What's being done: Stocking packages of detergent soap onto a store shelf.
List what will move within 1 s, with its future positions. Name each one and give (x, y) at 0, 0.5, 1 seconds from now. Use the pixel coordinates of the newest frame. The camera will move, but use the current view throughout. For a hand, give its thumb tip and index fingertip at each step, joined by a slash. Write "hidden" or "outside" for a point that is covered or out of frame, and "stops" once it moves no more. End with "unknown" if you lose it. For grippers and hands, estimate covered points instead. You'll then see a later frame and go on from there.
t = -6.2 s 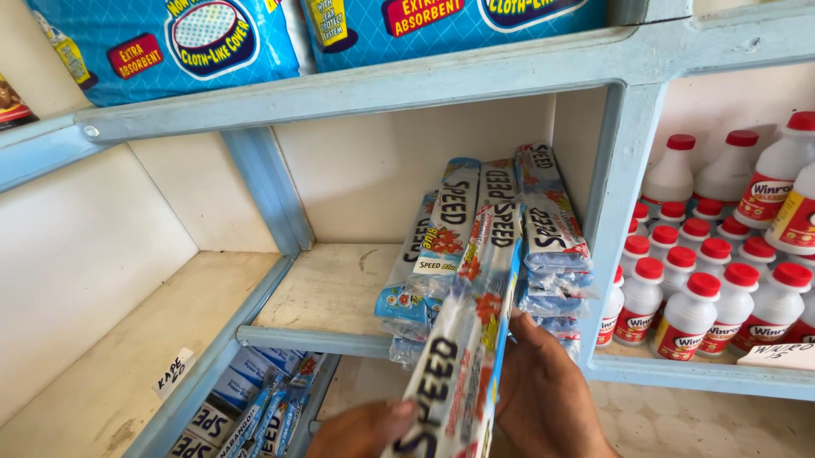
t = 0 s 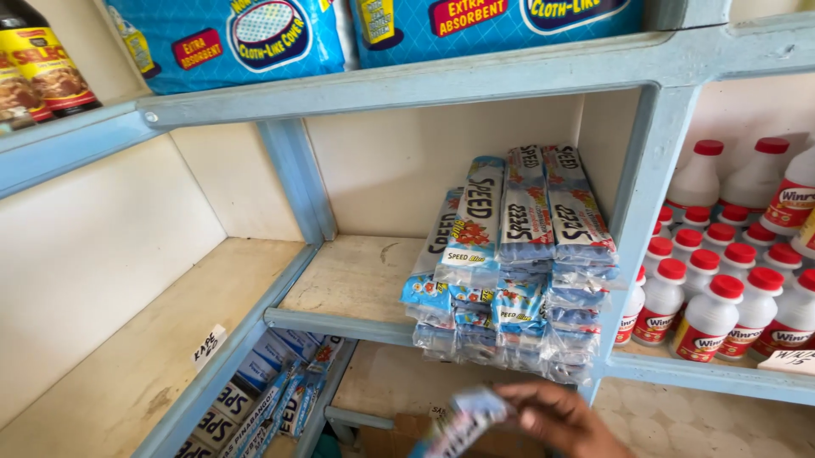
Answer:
Speed detergent bar pack: (458, 430) (453, 358) (439, 343)
right hand: (517, 421)/(497, 396) (456, 402)/(441, 388) (470, 304)/(451, 322)

